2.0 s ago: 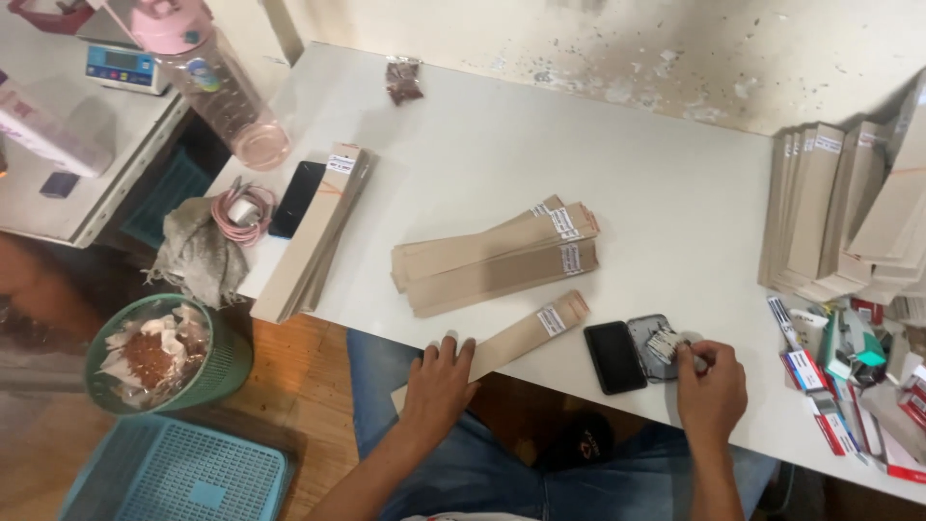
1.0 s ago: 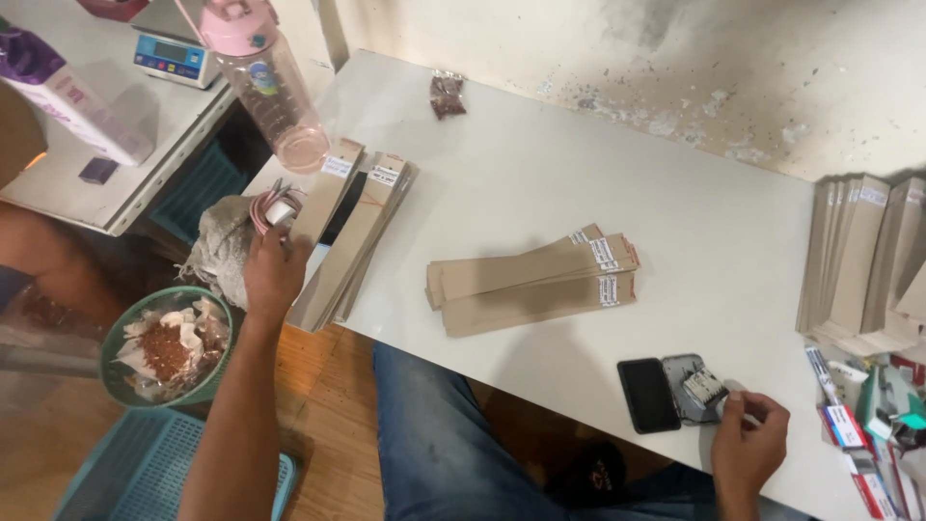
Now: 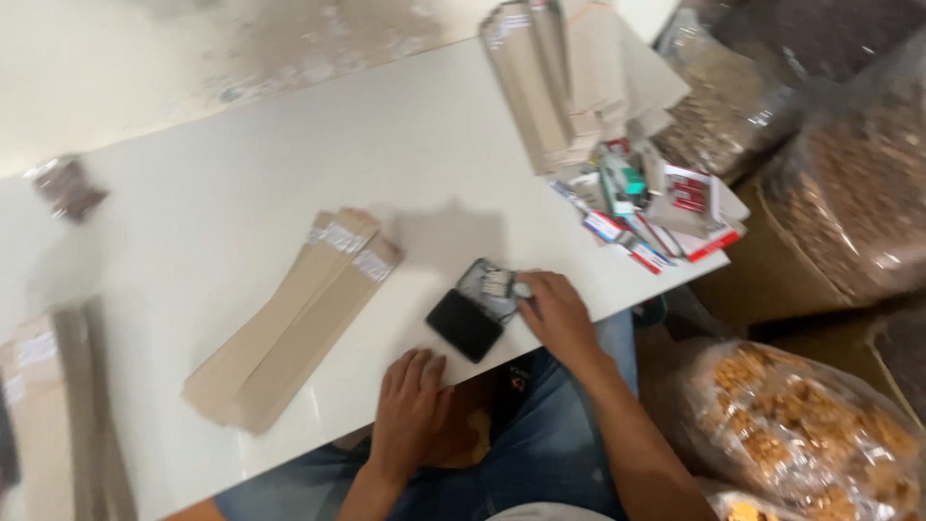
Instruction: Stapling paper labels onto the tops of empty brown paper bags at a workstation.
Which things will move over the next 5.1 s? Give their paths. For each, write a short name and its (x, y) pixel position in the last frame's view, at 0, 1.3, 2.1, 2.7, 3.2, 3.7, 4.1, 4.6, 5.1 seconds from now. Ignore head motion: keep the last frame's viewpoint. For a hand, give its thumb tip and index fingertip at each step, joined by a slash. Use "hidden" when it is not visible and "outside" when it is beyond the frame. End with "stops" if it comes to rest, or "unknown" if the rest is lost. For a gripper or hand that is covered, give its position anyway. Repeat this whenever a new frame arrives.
metal date stamp: (503, 285) (544, 260) (544, 260) (547, 249) (550, 240) (499, 264) (529, 254) (541, 254) (541, 254)
ink pad tin with hinged lid: (475, 311) (475, 311) (475, 311) (475, 311) (475, 311) (487, 283) (523, 265) (539, 262) (539, 262)
green and white stapler: (624, 175) (614, 186) (526, 253) (422, 335) (444, 327) (444, 322) (434, 324) (449, 306) (443, 303)
left hand: (451, 386)/(441, 358) (508, 340)/(509, 321) (501, 256)/(525, 288) (412, 293)/(439, 319) (455, 308)/(448, 301) (451, 306)/(446, 298) (442, 307)/(426, 290) (462, 308)/(444, 286) (446, 298)/(436, 277)
right hand: (521, 302)/(520, 275) (633, 178)/(636, 158) (574, 137)/(573, 191) (490, 286)/(500, 261) (563, 250)/(563, 231) (515, 279)/(511, 256) (511, 283)/(517, 249) (607, 176)/(602, 169) (579, 244)/(576, 226)

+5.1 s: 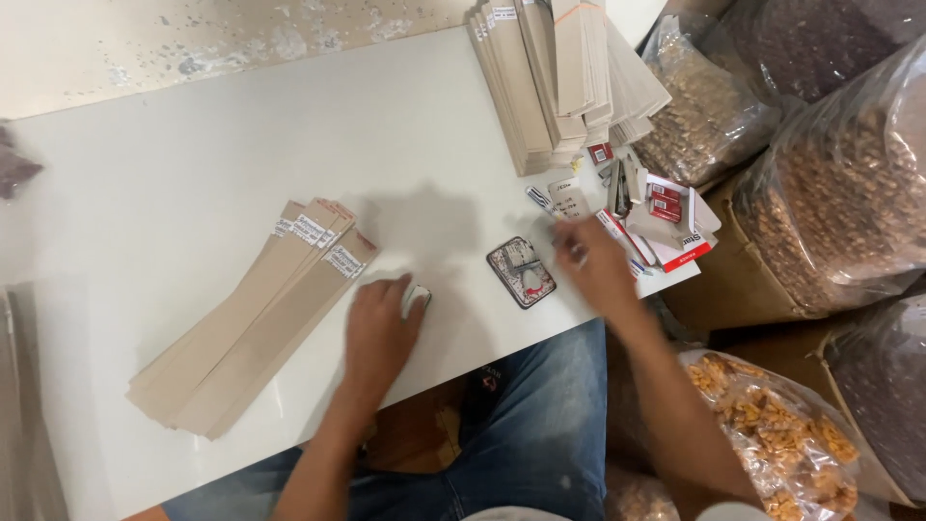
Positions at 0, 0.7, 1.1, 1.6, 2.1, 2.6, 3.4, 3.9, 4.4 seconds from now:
green and white stapler: (415, 302) (401, 327) (401, 327) (401, 327) (401, 327) (401, 327) (402, 323) (403, 309) (402, 307)
thick stack of labeled brown paper strips: (247, 314) (247, 314) (247, 314) (247, 314) (247, 314) (247, 314) (261, 390) (250, 476) (239, 456)
thin stack of labeled brown paper strips: (281, 336) (281, 336) (281, 336) (281, 336) (281, 336) (257, 359) (231, 399) (234, 493) (219, 477)
strip of metal staples: (573, 250) (482, 314) stops
left hand: (419, 300)/(409, 277) (481, 317)/(481, 311) (480, 324)/(481, 320) (491, 310)/(476, 289) (284, 354)/(258, 322) (291, 362)/(257, 326) (286, 403)/(237, 360) (278, 509)/(248, 467) (271, 474)/(256, 474)
right hand: (558, 251)/(557, 232) (488, 318)/(484, 306) (501, 317)/(501, 307) (529, 296)/(521, 283) (360, 297)/(371, 279) (347, 274)/(354, 231) (379, 320)/(385, 308) (393, 311)/(384, 284) (396, 312)/(388, 284)

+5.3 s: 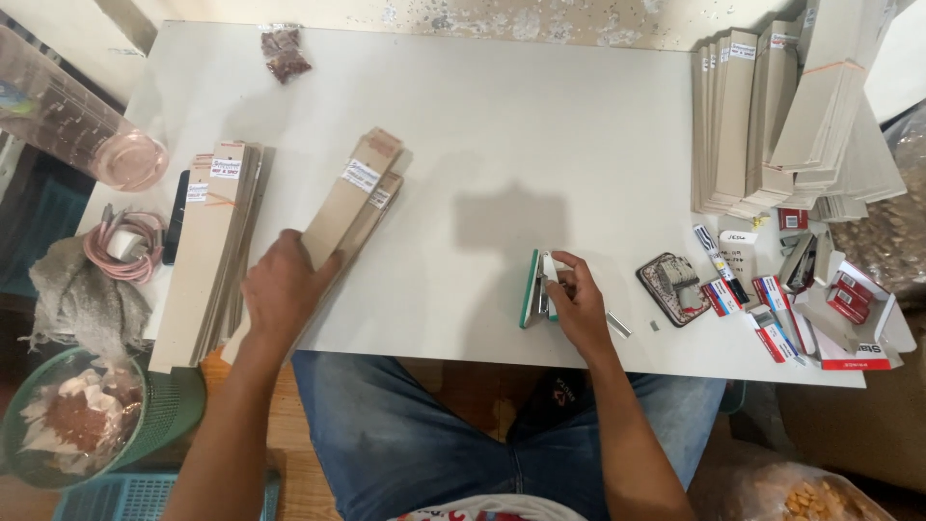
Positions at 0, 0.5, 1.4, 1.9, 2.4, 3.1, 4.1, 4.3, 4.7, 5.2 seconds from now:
green and white stapler: (538, 288) (537, 287) (534, 255) (495, 243) (551, 213) (504, 245) stops
thick stack of labeled brown paper strips: (330, 224) (364, 166) (456, 359) (463, 354) (474, 353) (460, 347) (458, 347) (466, 347) (460, 347) (457, 349)
thin stack of labeled brown paper strips: (347, 242) (338, 258) stops
left hand: (347, 259)/(303, 247) (403, 221)/(379, 210) (458, 397)/(454, 363) (471, 368)/(463, 345) (474, 362)/(488, 359) (476, 365)/(472, 346) (475, 361)/(467, 345) (463, 358)/(472, 348) (460, 359)/(465, 344) (465, 362)/(464, 347)
right hand: (552, 286)/(553, 256) (553, 285)/(555, 258) (534, 239)/(524, 221) (499, 228)/(493, 212) (543, 200)/(556, 200) (508, 204)/(510, 233) (503, 204)/(508, 236) (506, 204)/(514, 236) (507, 203)/(507, 215) (501, 203)/(514, 238)

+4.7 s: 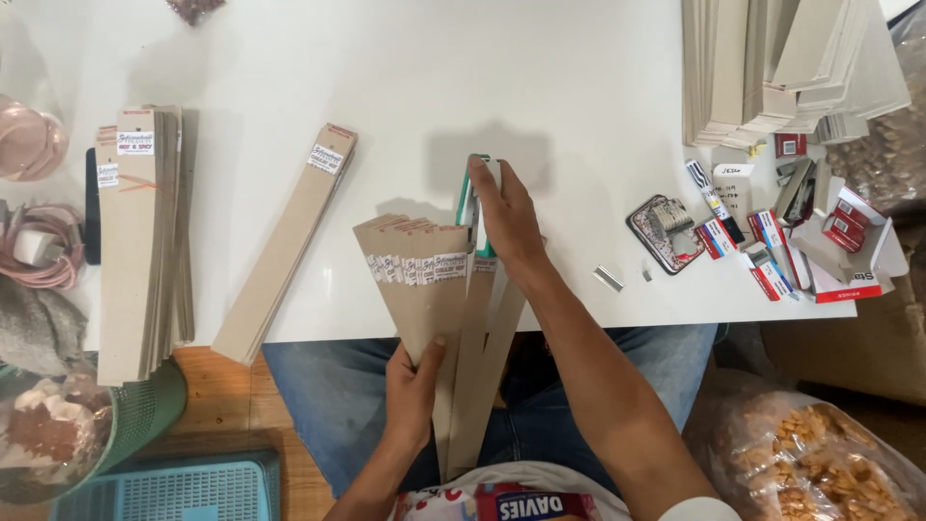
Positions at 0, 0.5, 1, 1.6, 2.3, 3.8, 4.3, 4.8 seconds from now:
right hand: (478, 160)/(478, 172) (470, 160)/(489, 201) (468, 159)/(466, 156) (488, 152)/(484, 162) (484, 156)/(496, 167) (479, 153)/(484, 177) (464, 156)/(483, 197) (463, 151)/(471, 189)

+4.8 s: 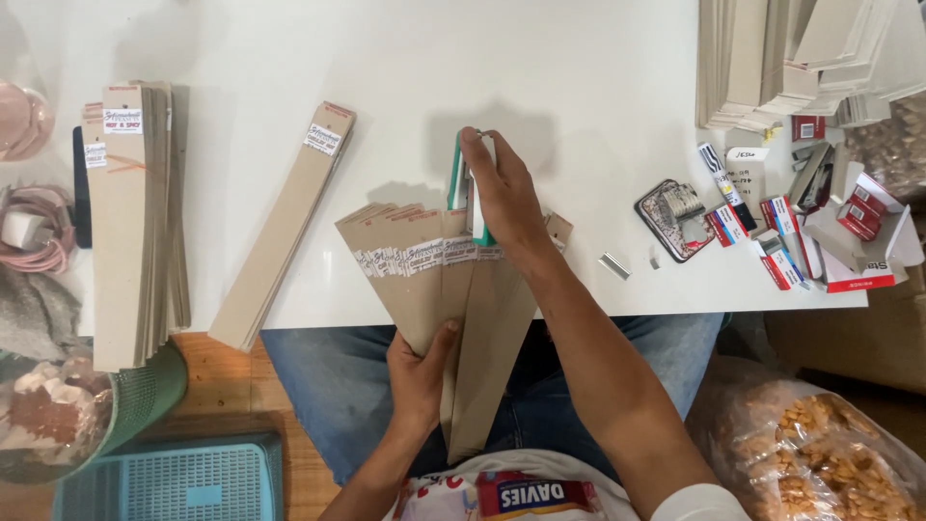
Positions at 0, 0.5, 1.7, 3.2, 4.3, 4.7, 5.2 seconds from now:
green and white stapler: (470, 187) (480, 184) (466, 186) (471, 182) (455, 179) (469, 173) (451, 179)
left hand: (451, 325)/(445, 309) (442, 327)/(450, 320) (438, 326)/(439, 308) (437, 330)/(454, 327) (451, 322)/(450, 315) (440, 332)/(455, 331) (455, 321)/(454, 317)
right hand: (468, 130)/(476, 172) (477, 127)/(479, 167) (467, 126)/(477, 168) (465, 124)/(462, 150) (447, 121)/(440, 151) (463, 116)/(464, 140) (445, 118)/(442, 150)

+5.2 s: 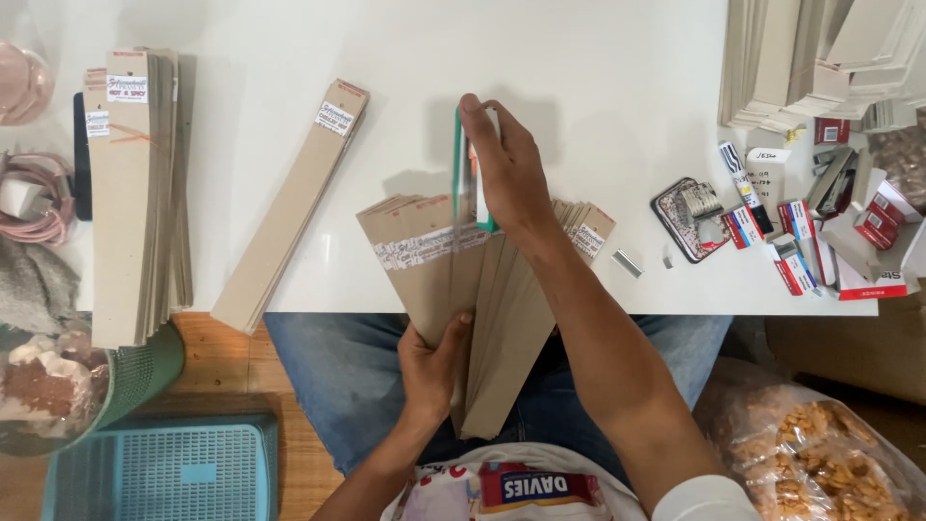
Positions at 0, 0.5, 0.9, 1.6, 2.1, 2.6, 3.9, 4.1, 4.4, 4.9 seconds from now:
green and white stapler: (472, 165) (472, 164) (473, 165) (472, 160) (477, 157) (462, 167) (451, 165) (455, 160) (453, 164) (458, 158)
left hand: (465, 312)/(464, 307) (451, 315)/(448, 309) (450, 318)/(465, 309) (451, 316)/(451, 305) (445, 319)/(458, 316) (457, 318)/(459, 316) (456, 318)/(456, 318) (451, 321)/(453, 333) (448, 316)/(450, 323) (439, 320)/(435, 351)
right hand: (471, 100)/(463, 134) (475, 104)/(466, 141) (467, 100)/(483, 150) (470, 100)/(463, 138) (476, 93)/(480, 139) (455, 98)/(477, 148) (439, 100)/(437, 124) (442, 97)/(465, 151) (442, 106)/(444, 143) (447, 96)/(460, 143)

